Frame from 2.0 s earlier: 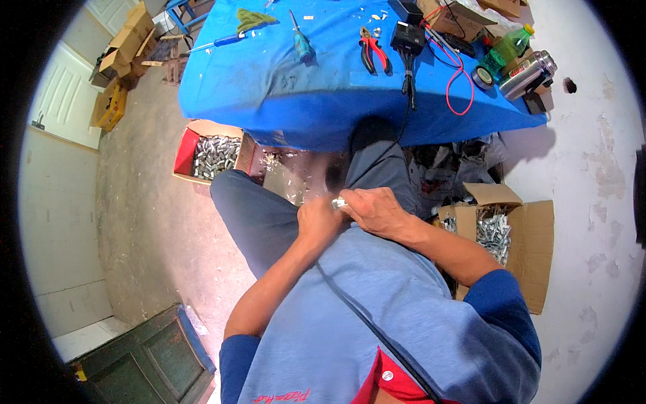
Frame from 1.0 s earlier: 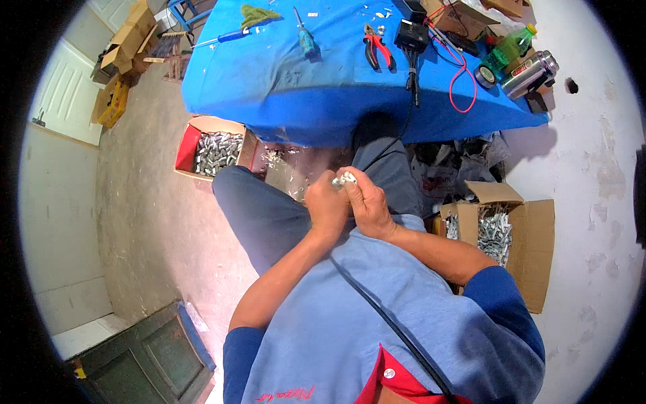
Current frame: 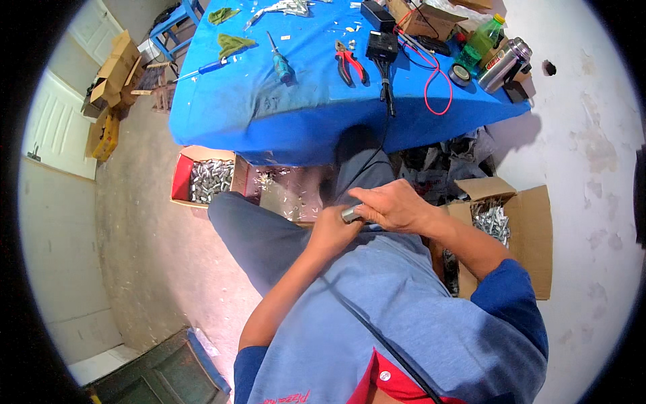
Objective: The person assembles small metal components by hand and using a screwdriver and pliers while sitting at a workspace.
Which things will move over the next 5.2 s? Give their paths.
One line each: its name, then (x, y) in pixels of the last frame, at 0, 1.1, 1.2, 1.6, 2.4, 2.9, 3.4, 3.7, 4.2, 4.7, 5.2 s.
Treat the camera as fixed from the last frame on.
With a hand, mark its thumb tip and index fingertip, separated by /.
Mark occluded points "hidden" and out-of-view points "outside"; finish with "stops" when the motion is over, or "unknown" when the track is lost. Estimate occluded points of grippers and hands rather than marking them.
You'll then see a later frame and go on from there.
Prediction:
small silver metal component with prongs: (350, 214) (348, 212) (351, 214) (360, 212) (347, 216) (335, 209) (318, 209) (319, 208) (323, 207) (329, 209) (330, 211)
red and black pliers: (346, 60) (346, 60) (346, 60) (346, 60) (346, 60) (346, 60) (344, 59) (353, 63) (384, 192) (380, 227) (373, 225)
left hand: (359, 218)/(356, 213) (361, 202)/(352, 219) (362, 203)/(352, 221) (370, 201)/(355, 217) (362, 216)/(356, 225) (347, 205)/(342, 215) (331, 205)/(328, 216) (328, 203)/(325, 214) (335, 203)/(331, 212) (340, 205)/(334, 212) (340, 213)/(335, 211)
right hand: (357, 212)/(360, 201) (412, 181)/(400, 182) (424, 182)/(413, 182) (477, 188)/(475, 189) (352, 195)/(353, 208) (344, 154)/(346, 152) (337, 75)/(354, 61) (350, 56)/(351, 67) (413, 226)/(365, 206) (408, 247)/(375, 243) (397, 243)/(377, 244)

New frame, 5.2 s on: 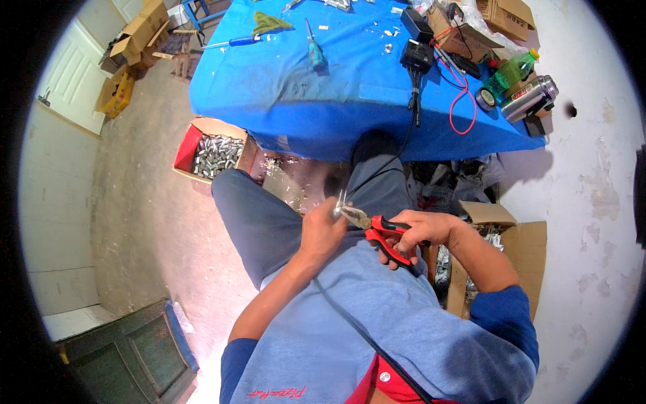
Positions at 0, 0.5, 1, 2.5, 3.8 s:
red and black pliers: (381, 230) (384, 227) (393, 188) (356, 180) (379, 229)
left hand: (348, 213)/(343, 209) (348, 216)/(343, 211) (356, 208)/(346, 216) (359, 220)/(350, 221) (345, 213)/(339, 208)
right hand: (402, 251)/(381, 250) (405, 243)/(387, 248) (396, 213)/(385, 201) (354, 208)/(343, 189) (396, 248)/(380, 248)

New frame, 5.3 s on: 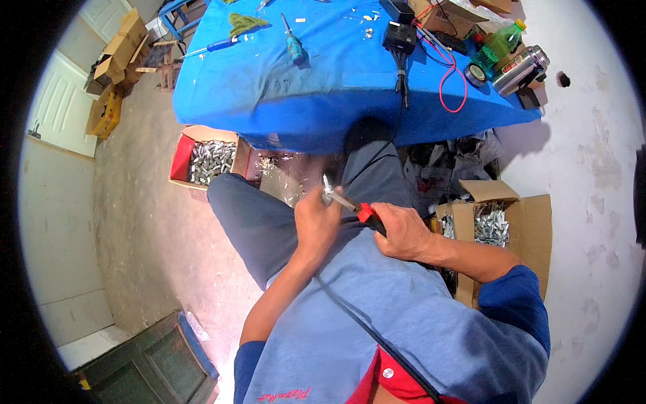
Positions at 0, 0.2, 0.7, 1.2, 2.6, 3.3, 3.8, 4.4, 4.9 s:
red and black pliers: (365, 212) (366, 216) (379, 217) (378, 218) (363, 208) (371, 215) stops
left hand: (339, 190)/(329, 198) (338, 196)/(328, 202) (343, 202)/(334, 205) (341, 202)/(336, 200) (335, 198)/(330, 197) (337, 200)/(333, 200) (334, 203)/(332, 199) (339, 202)/(331, 203) (335, 206)/(327, 204)
right hand: (379, 230)/(373, 208) (382, 239)/(376, 224) (401, 237)/(382, 238) (400, 236)/(384, 239) (375, 226)/(366, 206) (395, 230)/(377, 234) (391, 225)/(374, 232) (387, 229)/(371, 234) (385, 232)/(371, 235)

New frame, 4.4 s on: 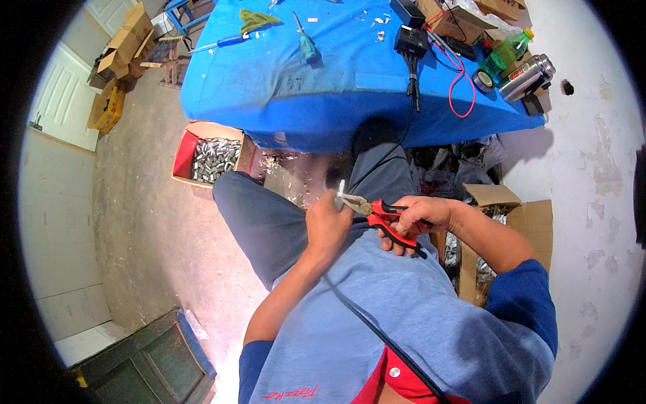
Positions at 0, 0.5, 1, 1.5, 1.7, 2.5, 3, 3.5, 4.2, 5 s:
red and black pliers: (381, 215) (380, 215) (375, 204) (382, 189) (387, 209) (378, 199) (378, 206) (379, 206) (385, 217) (384, 216)
right hand: (398, 229)/(381, 234) (395, 232)/(381, 235) (383, 224)/(382, 202) (392, 217)/(384, 209) (403, 235)/(388, 232) (394, 224)/(386, 185) (392, 229)/(388, 224) (396, 226)/(386, 228) (408, 233)/(386, 233) (400, 229)/(380, 234)

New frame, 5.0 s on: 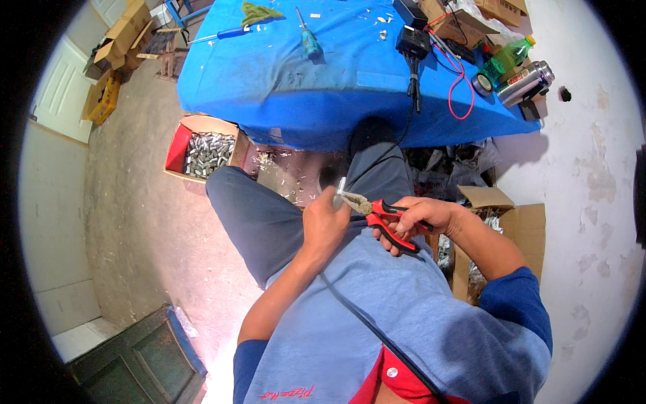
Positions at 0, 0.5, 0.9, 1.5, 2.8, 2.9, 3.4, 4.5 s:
right hand: (399, 228)/(378, 234) (389, 240)/(376, 232) (386, 233)/(373, 216) (401, 240)/(384, 237) (407, 234)/(383, 236) (406, 232)/(383, 235) (403, 232)/(388, 233) (394, 222)/(394, 212)

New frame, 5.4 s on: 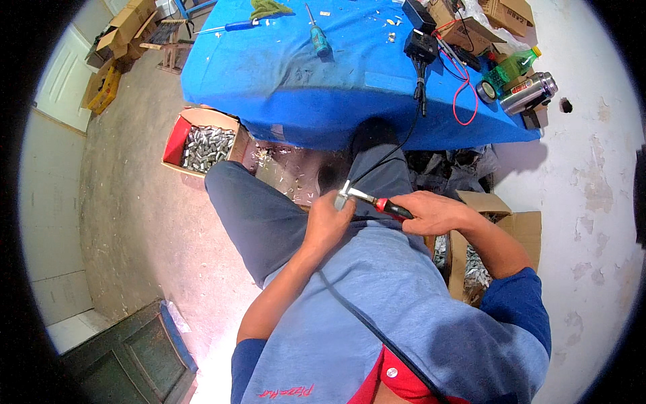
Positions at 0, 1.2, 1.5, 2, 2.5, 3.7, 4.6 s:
red and black pliers: (385, 205) (380, 208) (380, 207) (379, 212) (379, 189) (373, 202) (371, 228)
left hand: (352, 200)/(345, 200) (351, 201)/(341, 197) (347, 199)/(338, 196) (345, 198)/(338, 200) (356, 193)/(349, 204) (354, 198)/(350, 205) (359, 204)/(357, 215)
right hand: (405, 224)/(399, 214) (403, 226)/(403, 213) (400, 225)/(400, 211) (400, 233)/(381, 233) (390, 212)/(370, 201) (393, 222)/(383, 204) (402, 248)/(364, 248)

